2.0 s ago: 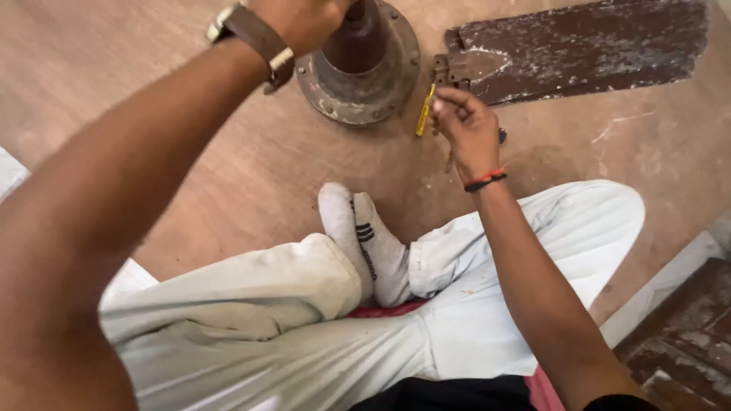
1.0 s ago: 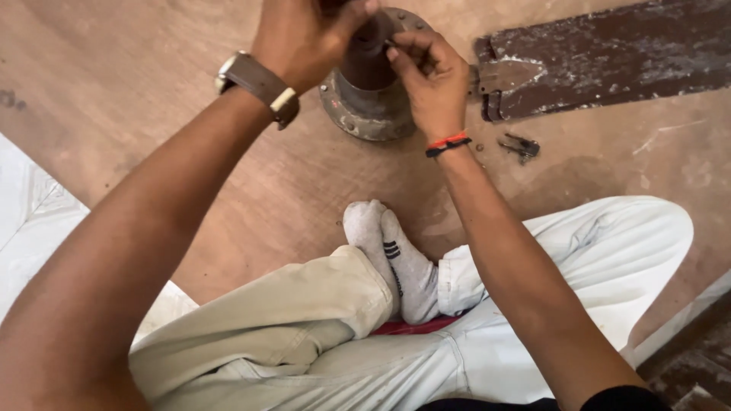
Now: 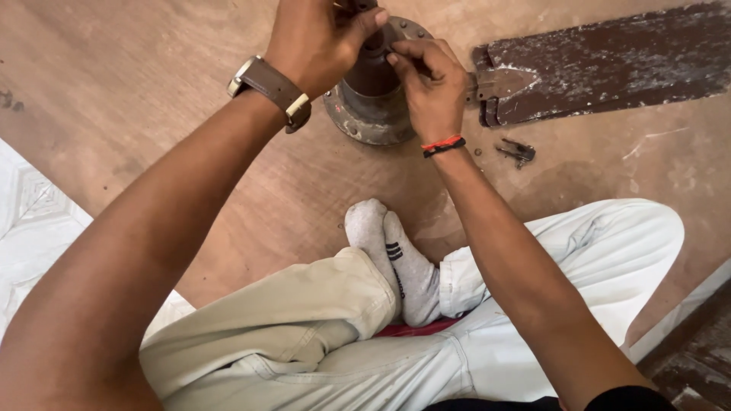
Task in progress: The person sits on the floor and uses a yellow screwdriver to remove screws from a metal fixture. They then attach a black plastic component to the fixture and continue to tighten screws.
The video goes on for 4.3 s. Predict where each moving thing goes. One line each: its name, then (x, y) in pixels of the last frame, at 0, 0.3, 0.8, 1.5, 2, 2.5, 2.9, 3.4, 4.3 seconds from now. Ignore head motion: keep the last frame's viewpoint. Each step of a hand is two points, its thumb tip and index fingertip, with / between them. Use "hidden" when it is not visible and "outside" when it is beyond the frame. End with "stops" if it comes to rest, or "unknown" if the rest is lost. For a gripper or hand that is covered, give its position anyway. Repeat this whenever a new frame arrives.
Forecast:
yellow screwdriver: hidden hidden hidden hidden (463, 127) (466, 103) (451, 85) (437, 82) (444, 80)
left hand: (383, 12)/(367, 13) (386, 13)/(366, 9) (391, 14)/(371, 5) (394, 22)/(376, 7) (402, 25)/(383, 7) (401, 23)/(383, 7) (400, 23)/outside (400, 22)/outside (399, 22)/(370, 1)
right hand: (396, 56)/(399, 46) (396, 50)/(399, 42) (395, 43)/(403, 30) (431, 72)/(439, 64) (446, 149)/(457, 133) (478, 112)/(477, 106) (453, 95)/(457, 75) (445, 96)/(451, 73) (450, 93)/(457, 72)

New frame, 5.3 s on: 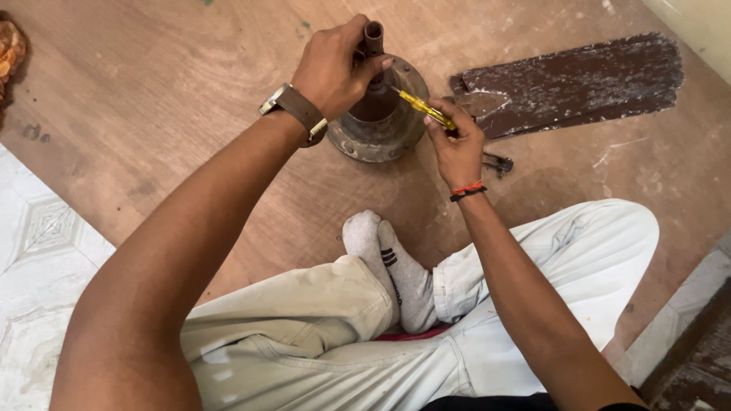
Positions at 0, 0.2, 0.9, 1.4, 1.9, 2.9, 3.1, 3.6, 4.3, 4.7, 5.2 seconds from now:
yellow screwdriver: (423, 107) (425, 108) (425, 107) (421, 110) (423, 110) (427, 104) (426, 106) (427, 100) (468, 136) (496, 173) (569, 184)
left hand: (389, 58)/(368, 44) (388, 58)/(367, 45) (389, 59)/(367, 44) (389, 61)/(368, 43) (389, 62)/(365, 47) (387, 60)/(366, 45) (388, 61)/(367, 45) (387, 57)/(364, 41) (392, 58)/(368, 36) (406, 99)/(394, 66) (373, 87)/(338, 64)
right hand: (428, 119)/(432, 102) (429, 119)/(433, 101) (428, 118)/(432, 101) (429, 115)/(428, 103) (434, 106)/(432, 111) (430, 106)/(435, 106) (429, 107)/(435, 102) (436, 94)/(432, 110) (484, 141)/(462, 156) (511, 186)/(489, 192) (587, 208)/(552, 212)

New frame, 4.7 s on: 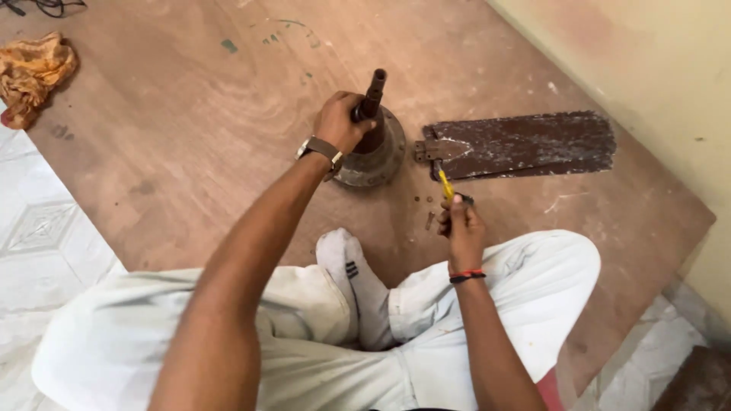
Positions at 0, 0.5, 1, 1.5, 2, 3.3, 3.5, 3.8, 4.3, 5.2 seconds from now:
yellow screwdriver: (448, 188) (500, 205) (496, 207) (412, 147) (388, 144) (376, 74) stops
brown metal fan motor with rod: (367, 137) (367, 137) (367, 137) (367, 137) (349, 104) stops
left hand: (372, 124)/(363, 98) (349, 116)/(323, 97) (332, 54)/(323, 59) (328, 115)/(311, 105) (360, 113)/(330, 70) (351, 94)/(338, 62) stops
right hand: (459, 198)/(444, 206) (505, 206)/(482, 212) (506, 204)/(477, 206) (427, 166)/(417, 177) (403, 167)/(401, 175) (400, 111)/(405, 95) (403, 116)/(409, 102) (400, 116)/(405, 101) (398, 115)/(403, 100) (402, 111)/(400, 117)

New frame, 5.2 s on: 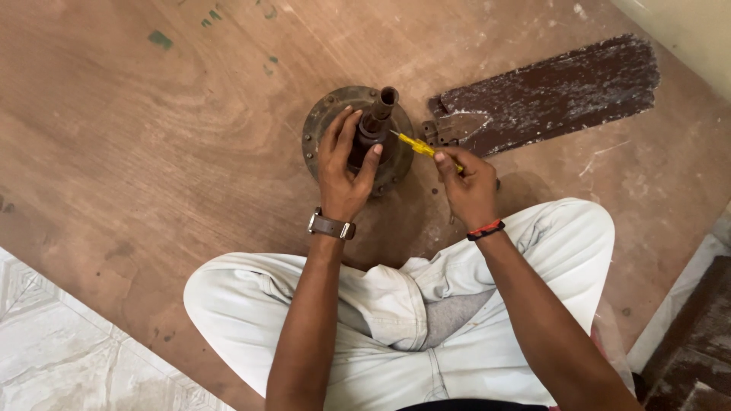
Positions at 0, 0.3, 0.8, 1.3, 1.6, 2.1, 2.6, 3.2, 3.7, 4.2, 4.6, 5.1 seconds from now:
yellow screwdriver: (421, 148) (426, 150) (434, 150) (481, 196) (454, 212) (438, 209) (523, 165) (436, 221) (428, 222) stops
black shackle clamp with roller: (495, 183) (495, 183) (495, 183) (495, 183) (495, 183) (495, 183) (495, 183) (495, 183) (495, 183) (494, 169) (462, 185) (445, 185)
left hand: (378, 146)/(359, 111) (377, 144)/(355, 110) (381, 142)/(353, 110) (367, 192)/(348, 181) (336, 186)/(316, 177) (360, 201)/(344, 179) (384, 209)/(379, 187) (384, 200)/(369, 179) (379, 197)/(365, 180) (376, 194)/(363, 180) (376, 191)/(365, 178) (378, 189)/(371, 177)
right hand: (440, 154)/(434, 155) (442, 140)/(427, 156) (435, 131)/(430, 155) (461, 177)/(455, 182) (441, 193)/(441, 185) (427, 198)/(430, 190) (499, 161)/(494, 162) (432, 211)/(434, 198) (488, 176)/(487, 172) (490, 175)/(493, 155) (462, 185)/(453, 165) (437, 182)/(434, 171)

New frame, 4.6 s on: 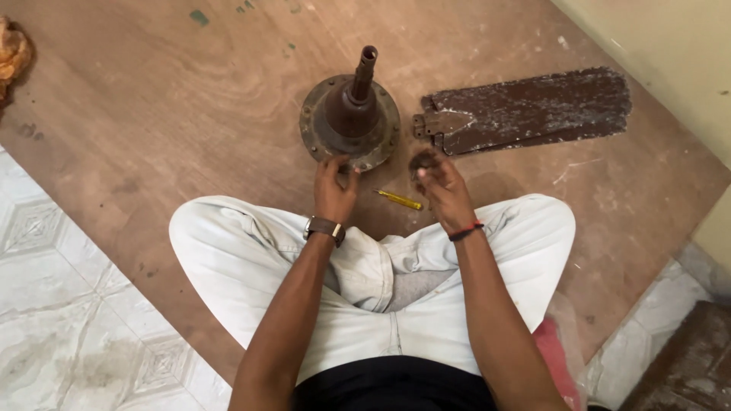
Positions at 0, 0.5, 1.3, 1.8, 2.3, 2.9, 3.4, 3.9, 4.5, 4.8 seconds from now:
black shackle clamp with roller: (424, 163) (406, 154) (330, 151) (358, 166) (356, 19) (378, 30) (376, 50) (375, 51) (373, 39) (371, 41)
left hand: (355, 169)/(347, 157) (357, 166)/(353, 157) (340, 161)/(327, 131) (369, 173)/(359, 152) (359, 40)/outside (373, 47)/outside (372, 62)/(369, 21) (376, 64)/(366, 26) (380, 57)/(360, 19) (378, 57)/(363, 31)
right hand: (429, 171)/(426, 156) (406, 162)/(405, 153) (403, 172)/(398, 164) (390, 177)/(378, 171) (388, 182)/(384, 180) (386, 183)/(382, 182) (400, 172)/(396, 171) (402, 168)/(407, 159) (364, 76)/(373, 64) (361, 79)/(369, 67)

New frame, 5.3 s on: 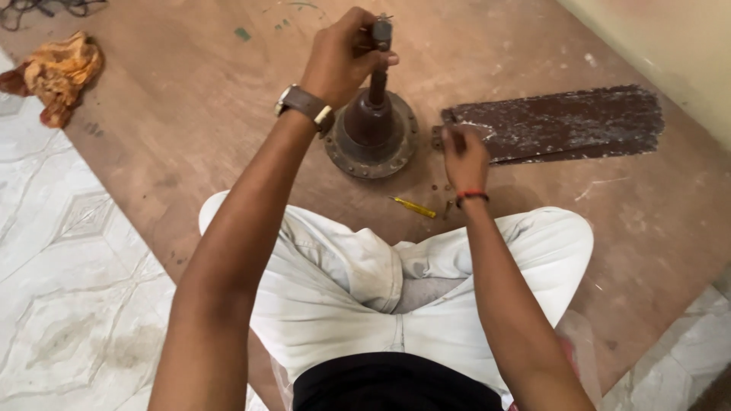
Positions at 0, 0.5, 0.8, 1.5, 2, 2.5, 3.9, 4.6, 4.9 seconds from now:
black shackle clamp with roller: (382, 33) (377, 29) (374, 31) (376, 39) (377, 43) (377, 42) (362, 37) (371, 41) (371, 39)
metal bolt: (447, 209) (451, 205) (445, 129) (392, 52) (388, 58) (388, 61) hidden hidden hidden
small metal nut: (447, 187) (447, 187) (447, 187) (447, 187) (447, 187) hidden (449, 191) (453, 102) (446, 92)
left hand: (390, 52)/(378, 27) (387, 50)/(376, 31) (382, 53)/(376, 30) (378, 58)/(379, 34) (376, 60)/(378, 32) (377, 60)/(378, 32) (371, 48)/(365, 39) (382, 63)/(370, 54) (382, 60)/(369, 55)
right hand: (442, 134)/(450, 130) (450, 203)/(456, 197) (443, 133)/(446, 127) (400, 38)/(398, 36) (394, 44)/(391, 43) (397, 45)/(382, 52) (450, 193)/(451, 190) (461, 109)/(454, 104) (457, 98)/(447, 96)

